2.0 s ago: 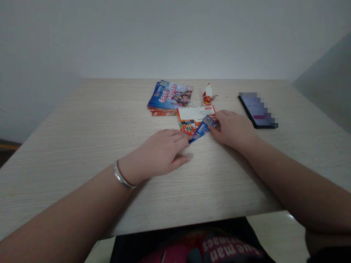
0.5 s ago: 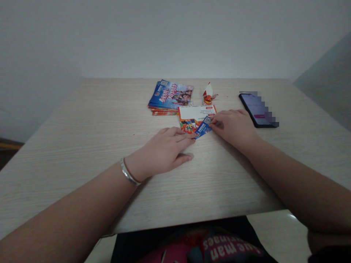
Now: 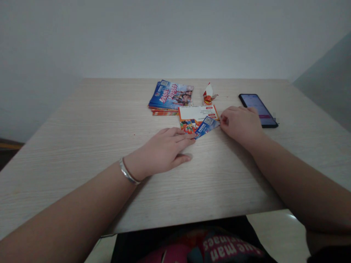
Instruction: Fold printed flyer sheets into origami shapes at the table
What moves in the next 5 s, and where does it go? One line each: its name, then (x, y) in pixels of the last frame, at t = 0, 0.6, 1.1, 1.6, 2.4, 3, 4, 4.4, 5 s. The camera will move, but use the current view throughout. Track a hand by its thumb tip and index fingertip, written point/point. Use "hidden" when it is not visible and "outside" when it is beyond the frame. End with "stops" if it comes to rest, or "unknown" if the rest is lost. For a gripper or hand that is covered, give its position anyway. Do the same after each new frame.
printed flyer sheet with creases: (197, 121) (196, 121) (195, 121) (198, 121) (199, 121) (188, 124) (191, 121) (194, 120) (197, 120)
left hand: (191, 159)/(194, 142) (192, 160)/(195, 141) (191, 160)/(194, 142) (191, 160)/(194, 142) (190, 160)/(193, 143) (189, 155)/(195, 143) (189, 154)/(189, 140) (188, 150)/(186, 140) (184, 143)/(178, 144)
right hand: (223, 119)/(223, 123) (199, 133)/(197, 125) (199, 135)/(199, 113) (212, 124)/(215, 103) (224, 119)/(222, 102) (199, 135)/(191, 134) (205, 127)/(195, 120) (211, 124)/(200, 118) (214, 124)/(204, 118)

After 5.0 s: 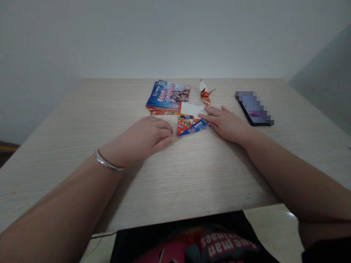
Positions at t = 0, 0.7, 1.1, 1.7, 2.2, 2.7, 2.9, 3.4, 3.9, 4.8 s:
printed flyer sheet with creases: (191, 119) (187, 132) (185, 135) (182, 138) (181, 139) (178, 132) (178, 130) (174, 130) (175, 131) (177, 134)
left hand: (176, 141)/(172, 143) (183, 149)/(182, 142) (181, 151)/(184, 149) (177, 146)/(177, 126) (177, 172)/(183, 134) (176, 148)/(174, 146) (175, 144)/(172, 143) (169, 131)/(165, 131) (169, 133)/(171, 131) (174, 138)/(170, 136)
right hand: (207, 123)/(198, 117) (194, 133)/(191, 120) (194, 139)/(188, 124) (197, 139)/(191, 133) (201, 139)/(199, 133) (198, 140)/(197, 139) (194, 143)/(193, 136) (192, 137)/(186, 132) (193, 138)/(188, 136) (191, 133)/(198, 136)

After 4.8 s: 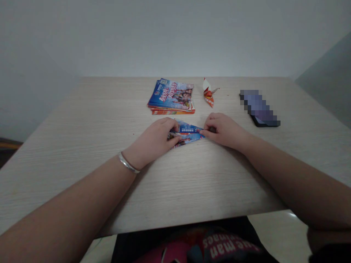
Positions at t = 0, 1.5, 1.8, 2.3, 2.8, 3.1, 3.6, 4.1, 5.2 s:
printed flyer sheet with creases: (184, 133) (186, 133) (186, 133) (179, 125) (178, 125) (177, 125) (179, 124) (177, 124) (171, 127)
left hand: (182, 138)/(178, 135) (185, 159)/(194, 139) (186, 159)/(194, 139) (184, 145)/(187, 131) (186, 150)/(187, 131) (189, 151)/(187, 132) (192, 153)/(193, 130) (192, 154)/(189, 130) (195, 153)/(195, 131)
right hand: (200, 132)/(206, 135) (199, 130)/(207, 135) (197, 129)/(207, 133) (204, 129)/(198, 129) (203, 130)/(199, 130) (203, 129)/(198, 130) (209, 126)/(205, 127) (207, 128)/(205, 130) (209, 125)/(203, 125)

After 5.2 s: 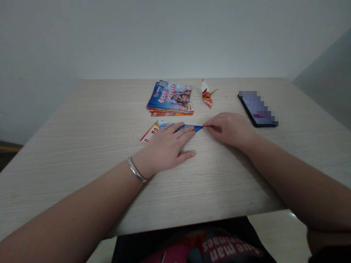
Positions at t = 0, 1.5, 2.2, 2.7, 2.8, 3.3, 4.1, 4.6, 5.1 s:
printed flyer sheet with creases: (171, 129) (171, 129) (170, 129) (176, 128) (182, 126) (186, 125) stops
right hand: (208, 127)/(203, 126) (205, 130)/(199, 130) (202, 132)/(197, 131) (204, 129)/(203, 130) (207, 127)/(209, 129) (204, 126)/(211, 127) (198, 127)/(212, 125) (200, 126)/(210, 124) (211, 119)/(216, 120)

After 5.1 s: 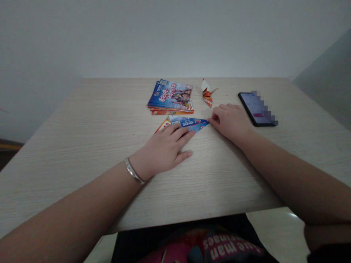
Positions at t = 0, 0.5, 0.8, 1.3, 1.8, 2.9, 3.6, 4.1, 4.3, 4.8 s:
printed flyer sheet with creases: (184, 123) (183, 122) (180, 120) (182, 119) (182, 122) (186, 123) (186, 123) (192, 124) stops
left hand: (192, 155)/(193, 133) (188, 151)/(190, 132) (197, 159)/(194, 134) (190, 149)/(181, 136) (180, 137)/(164, 130) (192, 152)/(195, 135) (193, 148)/(194, 136) (185, 144)/(189, 143) (182, 144)/(189, 145) (176, 135)/(177, 142)
right hand: (210, 119)/(214, 120) (205, 131)/(198, 131) (200, 134)/(194, 135) (202, 134)/(196, 134) (206, 132)/(201, 133) (215, 123)/(216, 105) (206, 122)/(202, 107) (212, 122)/(205, 105) unknown

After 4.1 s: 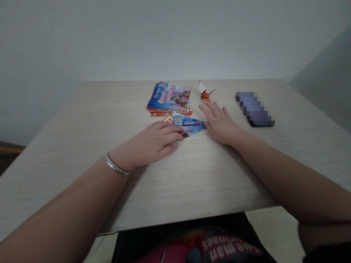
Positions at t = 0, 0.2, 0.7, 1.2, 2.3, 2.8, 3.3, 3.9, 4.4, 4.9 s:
printed flyer sheet with creases: (185, 126) (185, 126) (186, 127) (184, 128) (185, 130) (192, 132) (188, 131) (189, 128) (189, 132) (188, 129)
left hand: (177, 145)/(183, 143) (174, 144)/(182, 145) (169, 137)/(171, 143) (175, 135)/(177, 127) (179, 137)/(180, 127) (183, 142)/(191, 130) (172, 129)/(174, 118) (167, 127)/(170, 122) (171, 141)/(176, 127) (173, 135)/(173, 135)

